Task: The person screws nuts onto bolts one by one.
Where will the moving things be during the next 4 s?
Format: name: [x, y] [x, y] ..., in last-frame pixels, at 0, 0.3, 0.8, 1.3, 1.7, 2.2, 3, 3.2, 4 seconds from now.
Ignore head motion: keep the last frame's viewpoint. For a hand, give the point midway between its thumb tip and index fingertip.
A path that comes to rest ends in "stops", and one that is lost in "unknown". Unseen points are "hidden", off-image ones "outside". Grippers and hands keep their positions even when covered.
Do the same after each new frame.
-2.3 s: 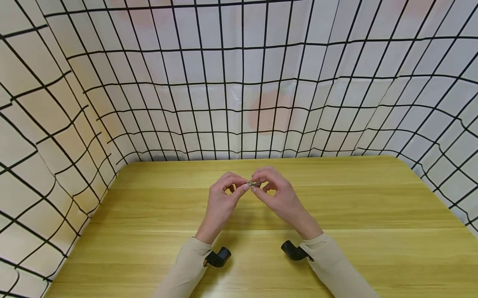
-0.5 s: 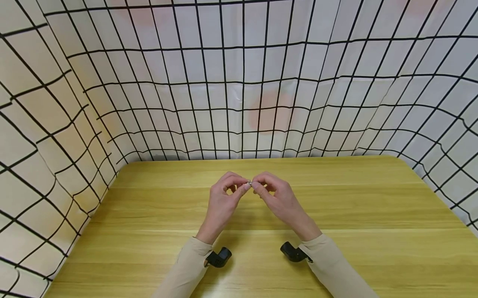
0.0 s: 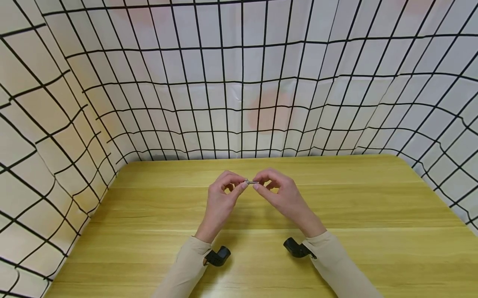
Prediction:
small metal bolt: [252, 182] [252, 183] [250, 184] [249, 188] [251, 190] [251, 194] [250, 197] stops
small metal nut: [247, 182] [247, 183] [245, 184] [245, 188] [248, 190] [247, 194] [247, 197] stops
left hand: [256, 182] [256, 182] [255, 183] [254, 187] [256, 190] [256, 193] [256, 197] stops
right hand: [262, 184] [262, 184] [260, 185] [260, 188] [263, 191] [262, 194] [261, 196] stops

